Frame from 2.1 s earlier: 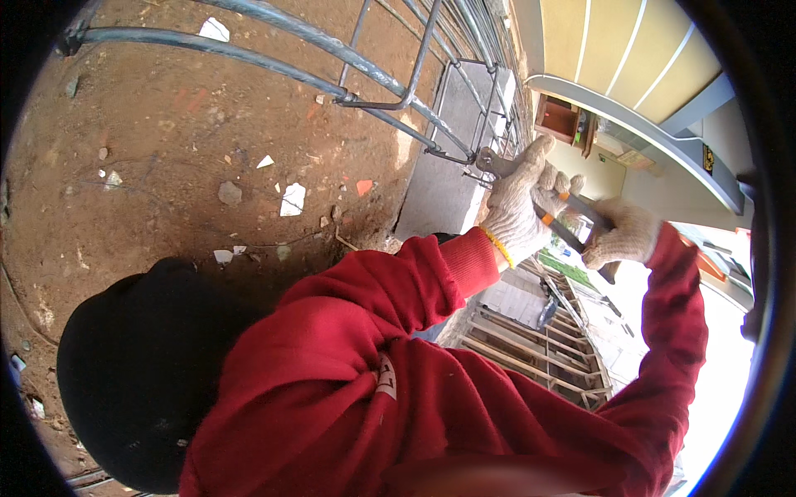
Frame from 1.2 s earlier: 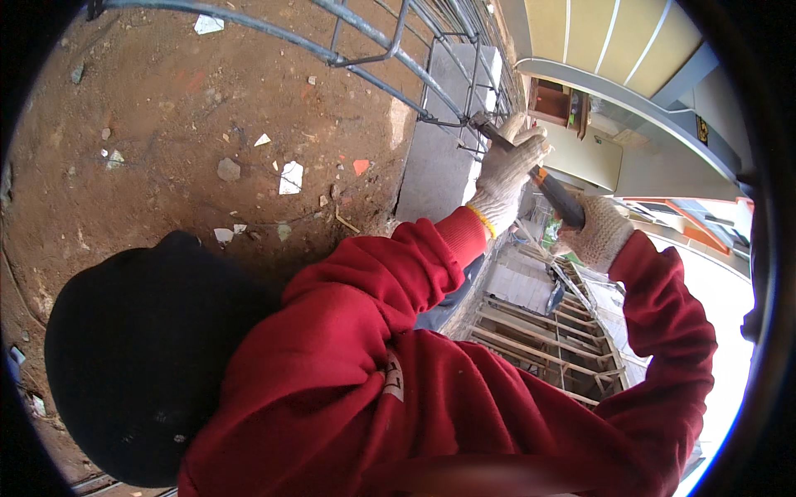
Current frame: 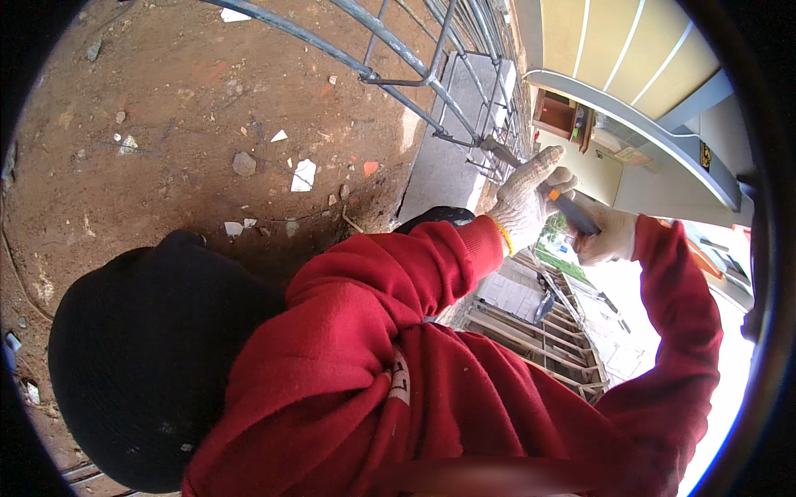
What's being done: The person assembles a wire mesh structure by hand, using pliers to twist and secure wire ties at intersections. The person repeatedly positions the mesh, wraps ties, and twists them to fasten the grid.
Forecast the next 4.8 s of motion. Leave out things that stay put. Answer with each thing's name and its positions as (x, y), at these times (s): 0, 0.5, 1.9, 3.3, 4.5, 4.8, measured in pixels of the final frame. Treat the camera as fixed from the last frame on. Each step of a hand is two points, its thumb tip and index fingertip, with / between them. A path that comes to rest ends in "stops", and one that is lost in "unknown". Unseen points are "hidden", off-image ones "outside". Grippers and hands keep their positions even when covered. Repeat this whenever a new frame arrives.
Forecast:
long-handled pliers with orange bands: (547, 190) (554, 170) (371, 229) hidden (413, 234) (413, 234)
left hand: (549, 151)/(556, 151) (544, 130)/(553, 142) (364, 191)/(362, 173) (423, 223)/(421, 214) (317, 236)/(303, 229) (313, 241)/(301, 240)
right hand: (579, 250)/(568, 224) (593, 207)/(595, 178) (360, 258)/(374, 250) (332, 257)/(323, 240) (375, 182)/(396, 154) (331, 210)/(329, 189)

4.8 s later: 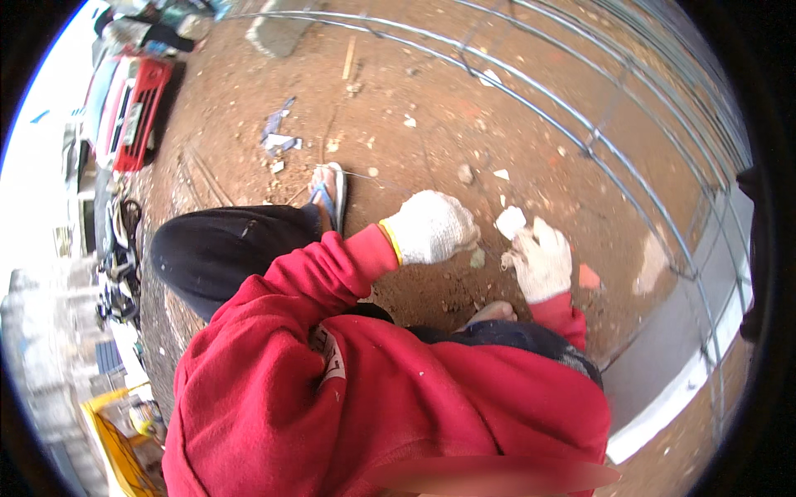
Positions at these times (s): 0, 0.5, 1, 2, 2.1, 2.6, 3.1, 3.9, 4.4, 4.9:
thin tie wire: (473, 229) (332, 177) (260, 69) outside (327, 60) (411, 131) (459, 116) (451, 100) (486, 84) (501, 48)
left hand: (463, 244)/(458, 238) (373, 165)/(335, 155) (227, 74)/(265, 61) (280, 18)/outside (326, 79)/(338, 63) (402, 141)/(403, 140) (429, 127)/(440, 128) (436, 112)/(450, 108) (449, 87)/(455, 83) (480, 62)/(486, 65)
right hand: (507, 253)/(516, 232) (494, 273)/(505, 251) (485, 284)/(493, 265) (539, 262)/(530, 251) (529, 261)/(522, 253) (571, 224)/(585, 207) (541, 86)/(538, 56) (455, 92)/(463, 86) (546, 93)/(559, 81) (536, 30)/(538, 24)

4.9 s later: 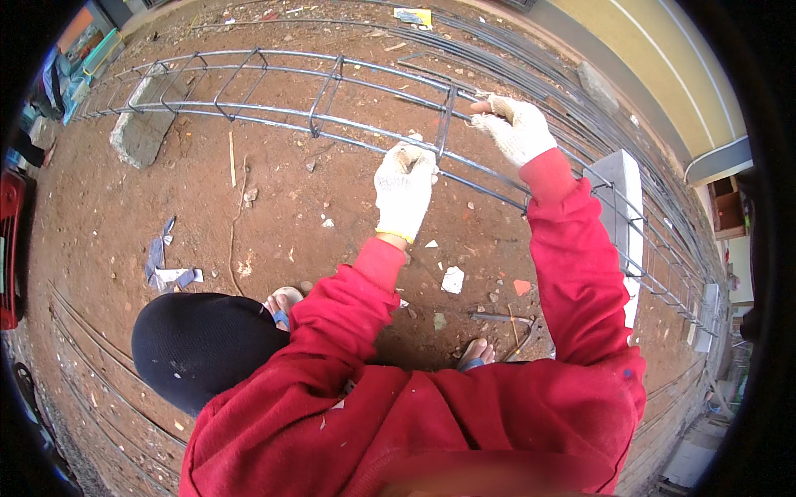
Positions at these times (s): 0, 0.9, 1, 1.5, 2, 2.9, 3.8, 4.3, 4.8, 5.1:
thin tie wire: (444, 139) (439, 145) (441, 146) (435, 170) (438, 178) (449, 155) (447, 152) (444, 155) (433, 152) (436, 121)
left hand: (426, 155)/(429, 156) (439, 166)/(442, 162) (444, 168)/(444, 163) (439, 169)/(440, 160) (436, 169)/(440, 168) (445, 164)/(440, 165) (447, 161)/(437, 168) (444, 164)/(438, 164) (413, 139)/(407, 124) (435, 96)/(424, 80)
right hand: (479, 121)/(475, 113) (444, 121)/(452, 126) (443, 119)/(450, 123) (449, 192)/(437, 171) (456, 206)/(444, 179) (455, 166)/(447, 165) (461, 152)/(453, 146) (455, 154)/(459, 146) (439, 187)/(446, 169) (443, 134)/(445, 113)

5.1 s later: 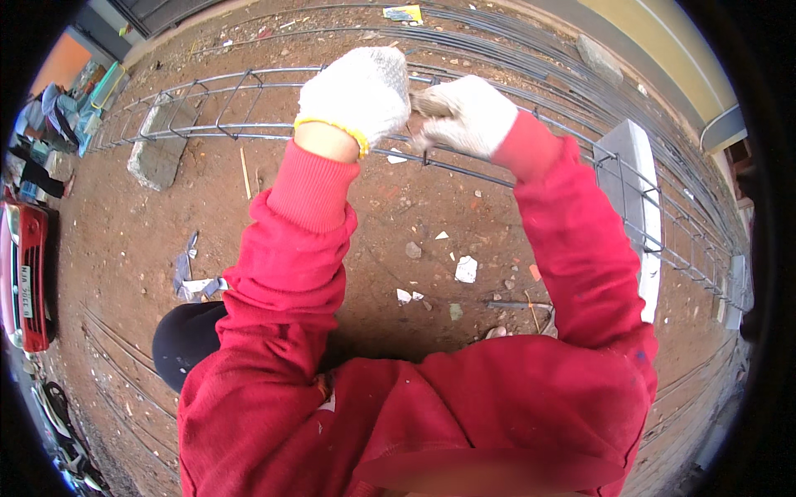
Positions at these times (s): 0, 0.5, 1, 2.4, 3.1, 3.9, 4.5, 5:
thin tie wire: (414, 114) (402, 138) (419, 156) (423, 142) (410, 171) (416, 166) (474, 175) (416, 187)
left hand: (407, 91)/(396, 77) (373, 138)/(374, 127) (435, 196)/(435, 188) (412, 160)/(419, 158) (402, 145)/(410, 152) (430, 162)/(427, 187) (436, 156)/(430, 173) (435, 183)/(434, 192)
right hand: (423, 126)/(423, 106) (428, 149)/(421, 143) (418, 143)/(412, 134) (422, 92)/(410, 94) (418, 217)/(408, 211) (378, 208)/(375, 197) (553, 253)/(571, 237) (516, 347)/(525, 349)

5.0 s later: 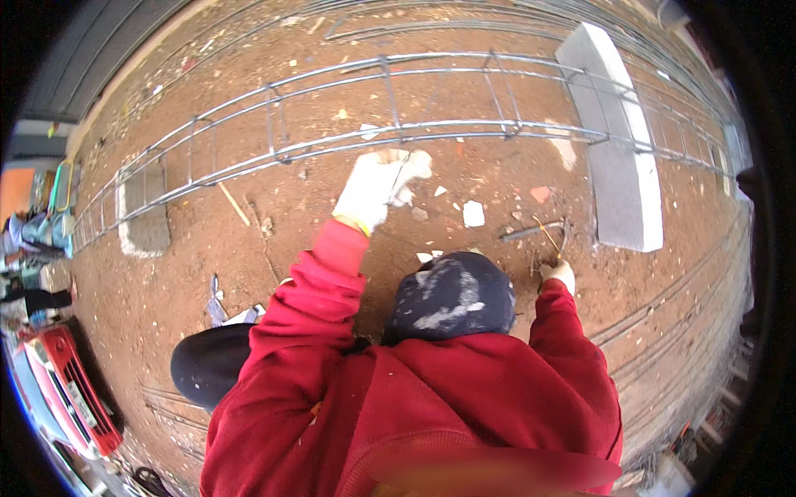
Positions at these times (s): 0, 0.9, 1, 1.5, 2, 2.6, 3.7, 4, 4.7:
long-handled pliers with orange bands: (547, 232) (482, 165) (488, 157) (505, 145) (505, 135) (509, 161) (521, 174) (532, 172) (509, 151)
thin tie wire: (403, 168) (426, 192) (424, 195) (413, 185) (418, 198) (419, 206) hidden hidden hidden
left hand: (419, 159)/(421, 165) (452, 200)/(464, 160) (456, 215)/(473, 173) (427, 144)/(504, 180) (478, 188)/(502, 164) (459, 179)/(499, 175) (446, 134)/(465, 123) (500, 174)/(508, 155) (461, 105)/(470, 99)
right hand: (541, 266)/(550, 265) (530, 209)/(514, 169) (507, 182)/(490, 146) (522, 155)/(523, 120) (503, 137)/(499, 100) (510, 211)/(501, 142) (511, 240)/(543, 190) (487, 225)/(508, 237) (503, 205)/(469, 121)

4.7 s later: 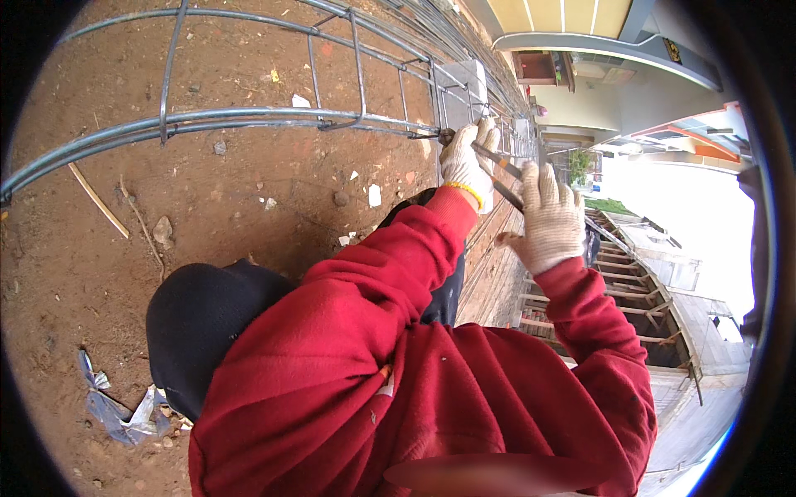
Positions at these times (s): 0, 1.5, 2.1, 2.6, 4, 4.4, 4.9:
long-handled pliers with orange bands: (493, 166) (479, 186) (490, 194) (482, 174) (394, 199) (385, 218) (466, 293)
thin tie wire: hidden hidden hidden hidden (385, 196) (383, 178) (338, 229)
left hand: (469, 127)/(473, 124) (451, 136)/(461, 145) (471, 142)/(475, 148) (473, 144)/(475, 151) (359, 172)/(363, 170) (280, 183)/(280, 179) (306, 184)/(300, 172)
right hand: (521, 204)/(533, 165) (460, 97)/(431, 90) (505, 293)/(506, 282) (490, 210)/(506, 183) (376, 215)/(383, 199) (389, 189)/(382, 189) (355, 231)/(344, 232)

